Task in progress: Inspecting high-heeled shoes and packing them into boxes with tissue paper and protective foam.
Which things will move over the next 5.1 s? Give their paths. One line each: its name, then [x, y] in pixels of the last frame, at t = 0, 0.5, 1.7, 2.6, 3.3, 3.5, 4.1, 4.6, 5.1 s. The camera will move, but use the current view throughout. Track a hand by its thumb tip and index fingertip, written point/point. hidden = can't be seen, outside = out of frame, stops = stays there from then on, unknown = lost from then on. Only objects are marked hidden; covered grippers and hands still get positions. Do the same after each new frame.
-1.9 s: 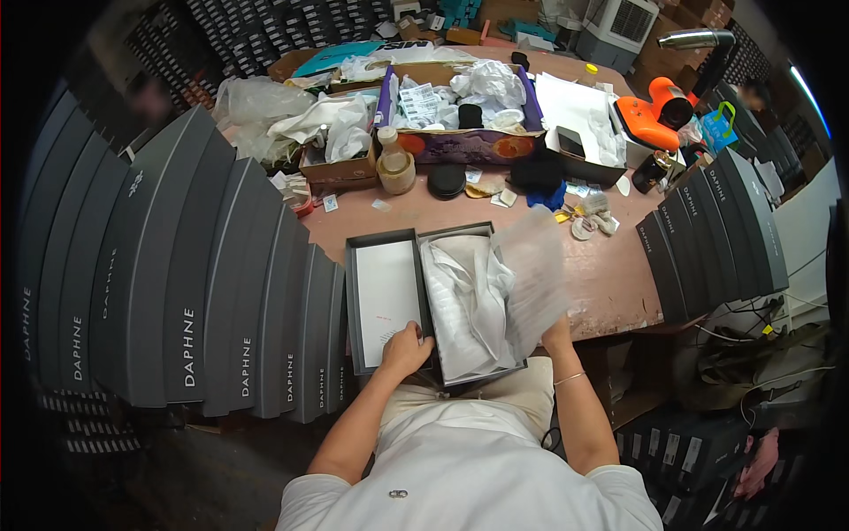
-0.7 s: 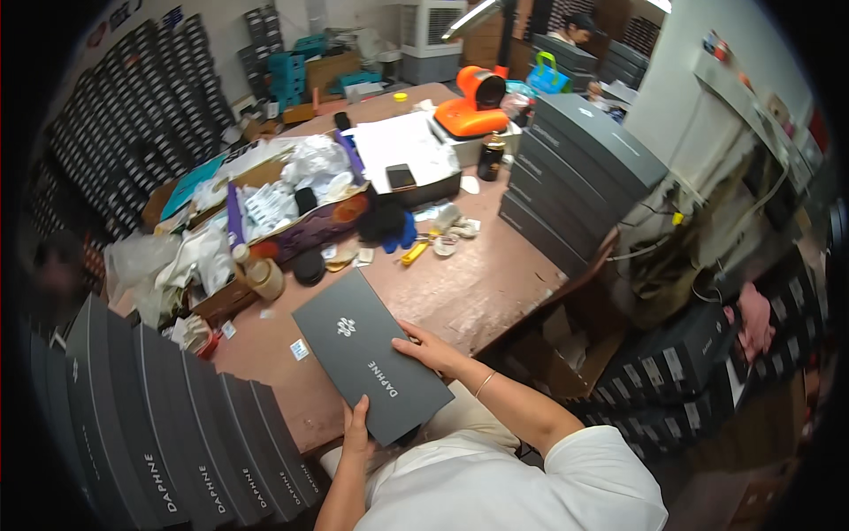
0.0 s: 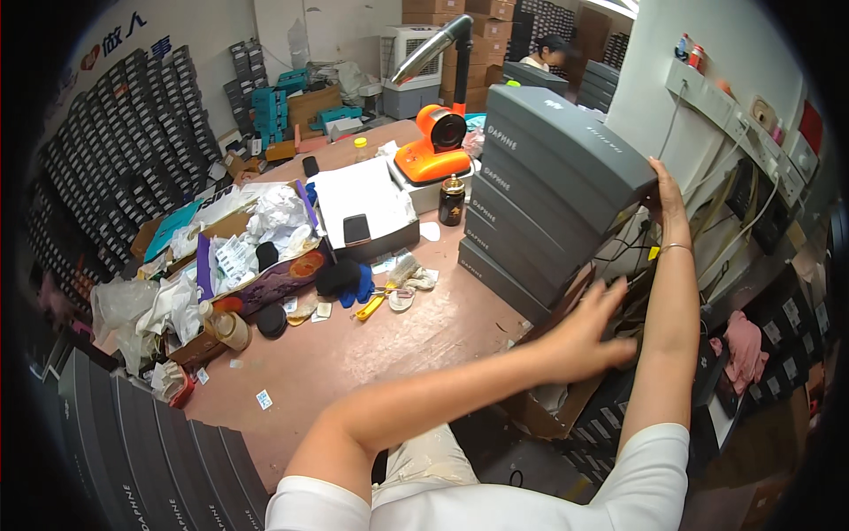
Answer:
gray DAPHNE shoebox lid: [573, 133] hidden [502, 157] stops
gray shoebox base: [552, 173] hidden [469, 206] stops
gray DAPHNE shoebox lid: [82, 445] [82, 445] [309, 408] [256, 446] [220, 460] stops
gray shoebox base: [141, 466] [141, 466] [349, 451] [305, 413] stops
white foam sheet: hidden hidden hidden [324, 397] [270, 429] [261, 431] [244, 431] [244, 431] [278, 426]
white paper tags: hidden hidden hidden hidden [310, 435] [330, 429] [307, 437] [294, 438] [318, 429]
white shoe wrapping bag: hidden hidden hidden hidden [303, 399] [303, 399] [325, 403] [348, 401] [375, 373]
left hand: [625, 348]/[616, 276] [378, 454]/[378, 430] [303, 450]/[314, 441] [271, 462]/[245, 443] [344, 456]/[316, 431] [338, 450]/[306, 424] [300, 432]/[305, 424] [289, 431]/[291, 420] [339, 437]/[315, 419]
right hand: [653, 153]/[642, 160] [287, 225]/[256, 186] [367, 433]/[379, 425] [334, 470]/[315, 443] [344, 451]/[314, 427] [354, 441]/[334, 415] [354, 441]/[361, 428] [369, 403]/[360, 399] [363, 402]/[353, 375]

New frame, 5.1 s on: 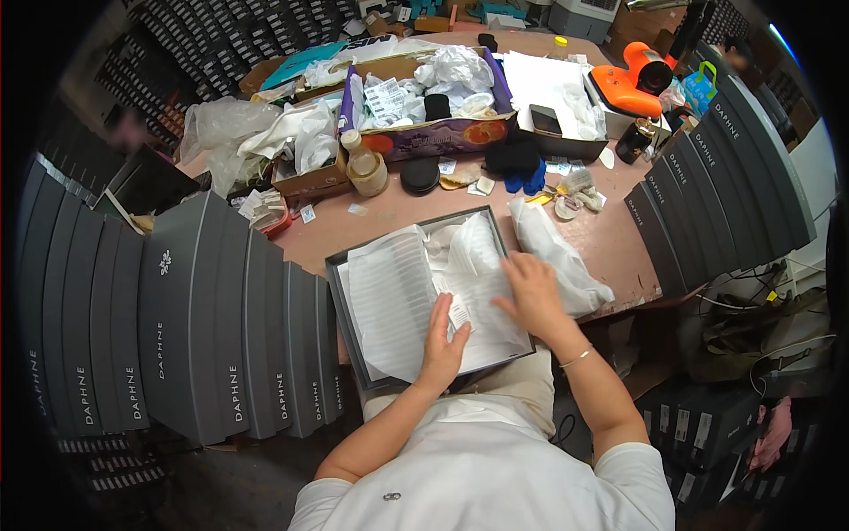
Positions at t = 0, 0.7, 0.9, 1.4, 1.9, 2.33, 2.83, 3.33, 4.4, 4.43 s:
white foam sheet: [424, 297] [492, 283] [438, 298] [474, 294] [482, 275] [492, 264] stops
glittery high-heeled shoe: hidden hidden hidden hidden hidden hidden [471, 376] hidden [443, 307] [436, 321]
white shoe wrapping bag: [447, 255] [447, 255] [447, 255] [447, 255] [447, 255] [439, 274] [429, 292] [390, 275] [346, 266] [346, 263]
left hand: [469, 328]/[444, 297] [446, 324]/[437, 299] [441, 310]/[428, 294] [436, 290]/[431, 289] [425, 295]/[429, 283] [449, 342]/[441, 328] [442, 305]/[447, 286] [399, 290]/[387, 268] [357, 307]/[359, 284] [378, 315]/[383, 294]
right hand: [501, 298]/[506, 266] [563, 295]/[555, 290] [502, 411]/[489, 413] [515, 297]/[527, 262] [504, 280]/[505, 255] [458, 283]/[449, 238] [458, 267]/[461, 257] [444, 323]/[448, 295] [506, 306]/[508, 264] [498, 312]/[495, 271]

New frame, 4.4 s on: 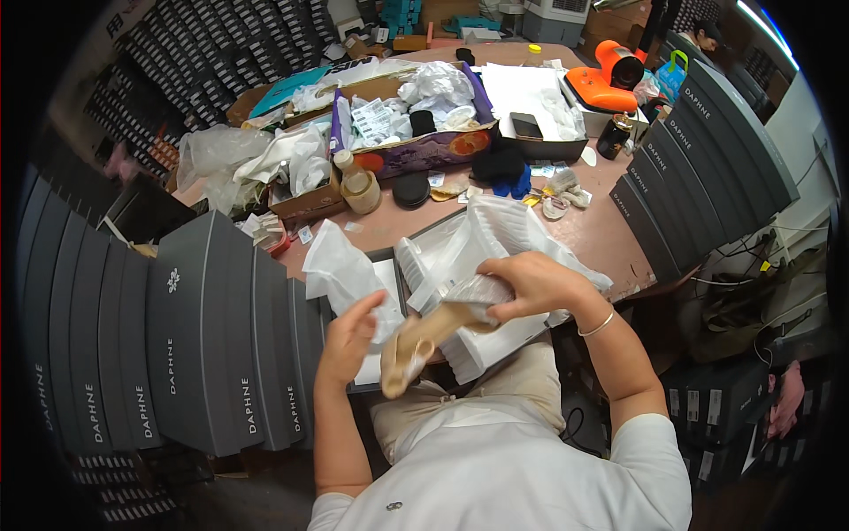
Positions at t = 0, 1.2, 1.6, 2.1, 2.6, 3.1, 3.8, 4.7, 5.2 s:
glittery high-heeled shoe: [436, 325] [426, 346] [427, 351] [411, 343] [427, 360] [430, 360] [424, 368] [405, 361] [409, 369]
crumpled tissue wad: hidden [422, 310] [425, 320] [472, 277] [474, 304] stops
white toe insert: hidden hidden hidden [400, 316] [412, 321] [423, 325] [472, 287] stops
left hand: [381, 324]/[383, 305] [442, 357]/[429, 330] [443, 362]/[432, 337] [418, 349]/[421, 336] [438, 369]/[433, 344] [435, 367]/[430, 345] [401, 363]/[399, 336] [382, 333]/[393, 317] [385, 343]/[396, 328]
right hand: [494, 310]/[488, 272] [426, 334]/[421, 300] [425, 347]/[428, 308] [467, 315]/[468, 283] [428, 338]/[427, 329] [437, 346]/[439, 339] [379, 349]/[388, 321] [395, 422]/[394, 361] [398, 400]/[396, 365]

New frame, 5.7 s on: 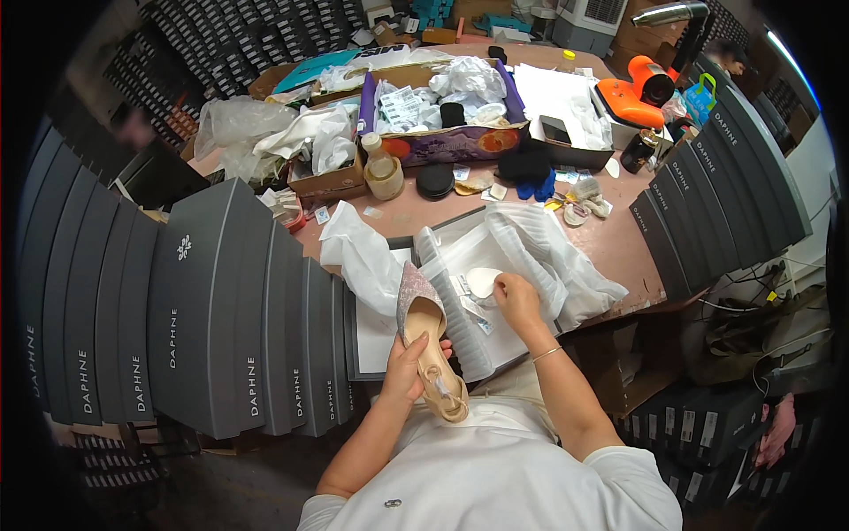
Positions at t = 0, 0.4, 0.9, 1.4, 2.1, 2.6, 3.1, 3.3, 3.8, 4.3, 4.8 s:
glittery high-heeled shoe: [428, 345] [434, 331] [426, 353] [422, 357] [367, 359] [408, 355] [414, 346] [409, 352] [422, 355] [431, 345] [438, 349]
crumpled tissue wad: [487, 301] [487, 301] [485, 287] [488, 300] [488, 300] [488, 300] [487, 293] [481, 286] [415, 324] [432, 329] [431, 320]
white toe insert: [483, 281] [431, 342] [414, 313] [366, 295] [398, 326] [407, 331] [411, 323] [405, 323] [416, 316] [428, 307] hidden
left hand: [427, 334]/[422, 324] [407, 321]/[433, 316] [418, 342]/[430, 337] [418, 338]/[415, 321] [376, 348]/[390, 335] [399, 339]/[411, 328] [407, 338]/[424, 332] [406, 339]/[426, 338] [400, 341]/[431, 339] [410, 326]/[440, 325] [434, 350]/[438, 341]
right hand: [497, 286]/[499, 279] [454, 364]/[455, 357] [489, 296]/[485, 277] [424, 322]/[403, 295] [412, 317]/[401, 298] [425, 351]/[418, 345] [491, 293]/[492, 281] [490, 289]/[491, 277] [441, 316]/[425, 275] [458, 339]/[450, 319] [433, 322]/[431, 280]

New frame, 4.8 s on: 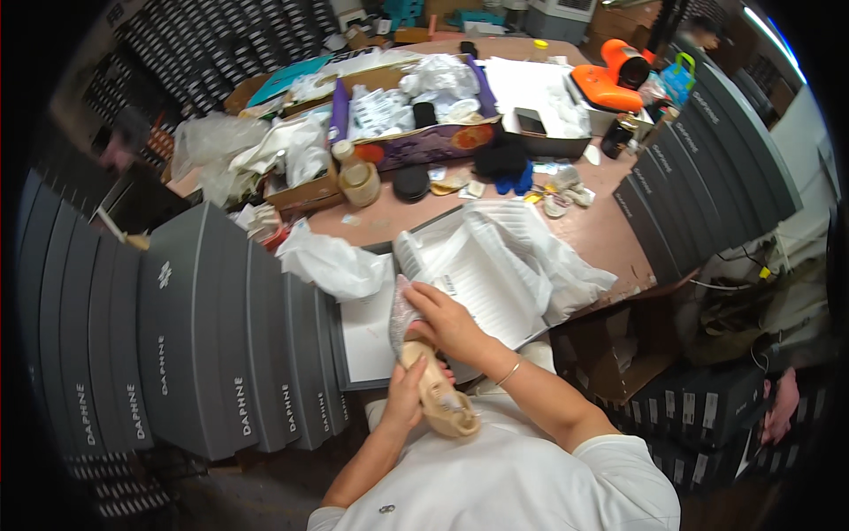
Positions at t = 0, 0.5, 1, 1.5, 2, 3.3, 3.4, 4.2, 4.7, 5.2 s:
glittery high-heeled shoe: [421, 358] [362, 304] stops
glittery high-heeled shoe: hidden hidden hidden [449, 269] [501, 249] [439, 353] [442, 355] [430, 342] [422, 320] [423, 353]
white shoe wrapping bag: [570, 272] [556, 249] [481, 277] [387, 343] [376, 269] [457, 254] stops
crumpled tissue wad: [415, 327] [371, 281] stops
crumpled tissue wad: hidden hidden hidden hidden hidden [426, 317] [428, 318] [461, 305] [470, 280] [470, 280]
left hand: [421, 356]/[425, 345] [467, 333]/[457, 299] [456, 336]/[439, 287] [327, 339]/[368, 321] [283, 290]/[319, 276] [450, 369]/[445, 343] [452, 371]/[445, 346] [442, 369]/[431, 339] [437, 365]/[429, 338] [378, 307]/[389, 291]
right hand: [418, 327]/[413, 286] [570, 269]/[576, 266] [494, 307]/[497, 290] [426, 367]/[411, 337] [521, 276]/[537, 241] [433, 332]/[430, 306] [435, 335]/[432, 308] [461, 321]/[461, 296] [421, 351]/[421, 325] [384, 369]/[393, 320]

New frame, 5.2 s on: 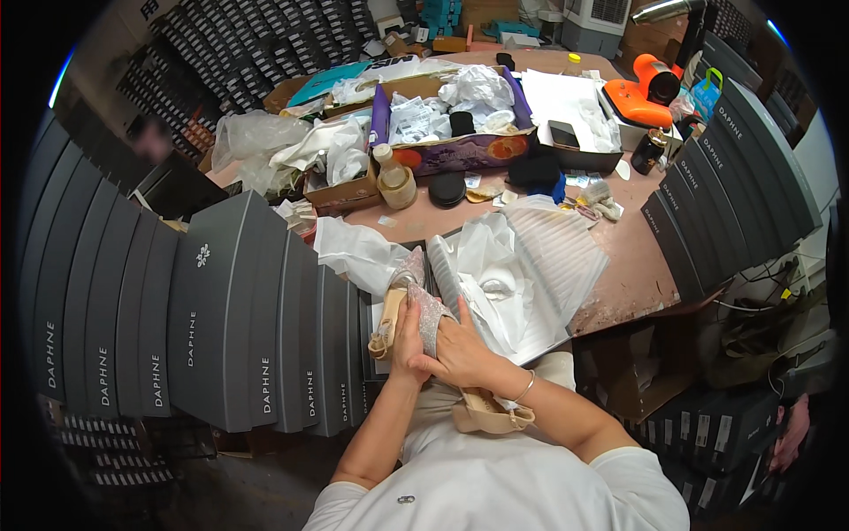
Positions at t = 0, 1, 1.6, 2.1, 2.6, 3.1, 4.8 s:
glittery high-heeled shoe: [447, 352] [429, 380] [450, 350] [454, 347] [464, 357] [457, 342] [458, 348]
crumpled tissue wad: [497, 284] [490, 288] [495, 279] [499, 271] [499, 271] [495, 275] [445, 329]
white toe insert: hidden hidden [503, 267] [453, 340] [453, 328] [441, 317] hidden
left hand: [408, 304]/[419, 291] [386, 324]/[420, 312] [430, 326]/[457, 327] [444, 325]/[453, 318] [445, 332]/[454, 323] [437, 323]/[469, 326] [434, 325]/[460, 320]
right hand: [408, 364]/[421, 318] [495, 302]/[492, 298] [509, 280]/[509, 273] [482, 352]/[473, 332] [466, 350]/[470, 344] [502, 275]/[506, 267] [463, 344]/[456, 332]

